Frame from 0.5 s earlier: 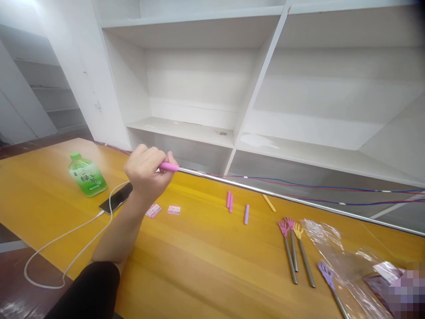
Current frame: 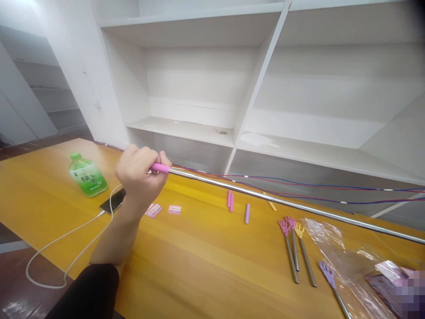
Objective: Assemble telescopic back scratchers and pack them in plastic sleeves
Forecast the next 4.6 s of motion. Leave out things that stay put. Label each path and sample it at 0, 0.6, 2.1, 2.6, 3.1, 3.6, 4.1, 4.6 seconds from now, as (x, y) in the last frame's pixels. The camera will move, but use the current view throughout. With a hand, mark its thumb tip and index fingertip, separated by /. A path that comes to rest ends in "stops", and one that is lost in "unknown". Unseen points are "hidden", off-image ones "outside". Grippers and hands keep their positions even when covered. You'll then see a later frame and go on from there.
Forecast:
pink telescopic back scratcher: (286, 200) (230, 207) (221, 189) (223, 190) (224, 186) (229, 189) (243, 197) (282, 211)
clear plastic sleeve: hidden hidden hidden (348, 263) (367, 203) (287, 177) (245, 168) (240, 189)
left hand: (161, 157)/(154, 175) (221, 189)/(214, 200) (217, 194)/(209, 195) (218, 196)/(210, 197) (220, 194)/(226, 188) (243, 216)/(239, 204) (239, 223)/(236, 230) (225, 212)/(223, 218)

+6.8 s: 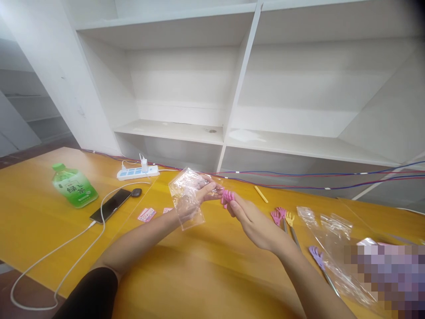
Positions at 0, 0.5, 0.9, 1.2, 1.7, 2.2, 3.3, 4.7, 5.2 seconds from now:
pink telescopic back scratcher: (240, 209) (241, 207) (244, 211) (246, 211) (246, 209) (245, 209) (225, 186) (201, 180) (202, 183)
clear plastic sleeve: (191, 195) (189, 191) (192, 191) (189, 193) (192, 186) (192, 190) (173, 158) (184, 165) (194, 176)
left hand: (217, 183)/(215, 186) (216, 183)/(216, 187) (218, 187)/(222, 189) (224, 193)/(226, 192) (217, 183)/(217, 187) (223, 192)/(226, 192) (204, 172)/(203, 170) (221, 194)/(219, 189) (232, 207)/(227, 207)
right hand: (230, 201)/(225, 209) (230, 198)/(231, 212) (231, 199)/(232, 212) (228, 200)/(228, 199) (231, 198)/(230, 199) (230, 198)/(232, 194) (236, 196)/(236, 205) (233, 202)/(229, 200) (230, 203)/(225, 199)

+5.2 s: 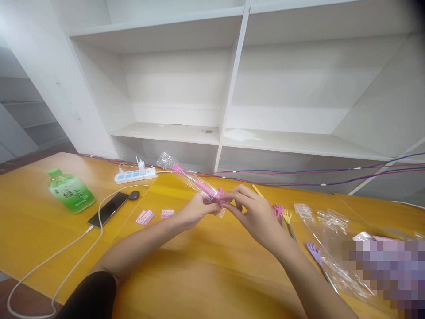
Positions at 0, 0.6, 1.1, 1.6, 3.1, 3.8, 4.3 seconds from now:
pink telescopic back scratcher: (198, 183) (203, 189) (202, 188) (204, 180) stops
clear plastic sleeve: (189, 177) (195, 186) (197, 185) (200, 178) (203, 171) stops
left hand: (227, 206)/(223, 206) (228, 209)/(223, 208) (227, 217)/(220, 216) (225, 216)/(225, 217) (222, 204)/(224, 205) (220, 197)/(223, 192) (222, 203)/(223, 204)
right hand: (226, 203)/(220, 199) (227, 202)/(226, 203) (225, 203)/(219, 204) (223, 208)/(219, 210) (224, 208)/(220, 209) (222, 217)/(218, 221) (220, 211)/(214, 214)

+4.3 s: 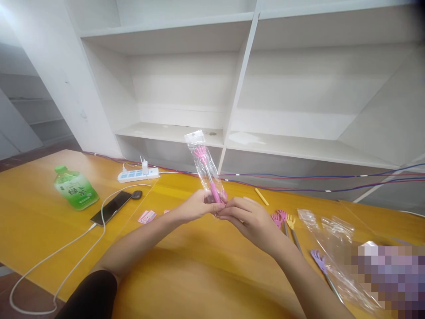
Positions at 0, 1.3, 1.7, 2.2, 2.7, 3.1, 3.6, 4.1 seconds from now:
pink telescopic back scratcher: (211, 180) (211, 180) (209, 180) (207, 184) (208, 185) (209, 183) (212, 182) (210, 199)
clear plastic sleeve: (207, 171) (204, 168) (201, 167) (201, 174) (201, 174) (203, 172) (206, 170) (209, 190)
left hand: (227, 206)/(227, 207) (232, 218)/(230, 211) (230, 217)/(226, 217) (231, 218)/(228, 215) (231, 219)/(226, 215) (230, 219)/(225, 214) (229, 219)/(229, 215) (203, 173)/(202, 174)
right hand: (225, 214)/(219, 216) (226, 211)/(227, 213) (226, 210)/(228, 212) (223, 214)/(230, 211) (222, 214)/(235, 224) (224, 213)/(226, 226) (229, 212)/(230, 224) (218, 231)/(223, 240)

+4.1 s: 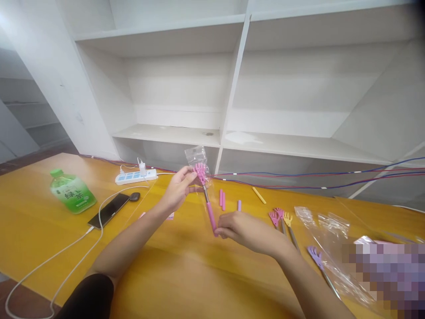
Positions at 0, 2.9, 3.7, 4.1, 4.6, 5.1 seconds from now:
pink telescopic back scratcher: (207, 199) (190, 205) (191, 213) (192, 218) (193, 230) (198, 226)
clear plastic sleeve: (205, 191) (194, 196) (197, 204) (197, 209) (193, 230) (198, 223)
small pink label card: (171, 215) hidden (228, 211) (221, 194) (214, 188) (210, 192)
left hand: (199, 173)/(199, 174) (199, 177)/(196, 183) (205, 187)/(203, 193) (209, 190)/(209, 189) (213, 199)/(215, 187) (212, 189)/(213, 198)
right hand: (216, 231)/(220, 240) (199, 202)/(201, 208) (226, 201)/(225, 198) (229, 199)/(221, 194) (225, 192)/(211, 181) (216, 197)/(202, 189)

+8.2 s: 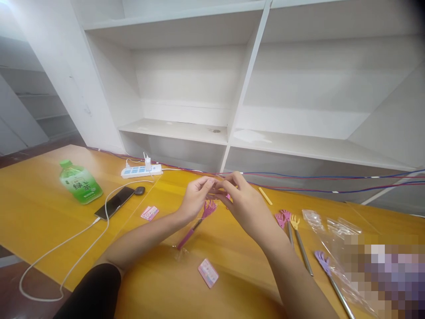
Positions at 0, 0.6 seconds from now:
right hand: (219, 192)/(218, 189) (213, 256)/(221, 242)

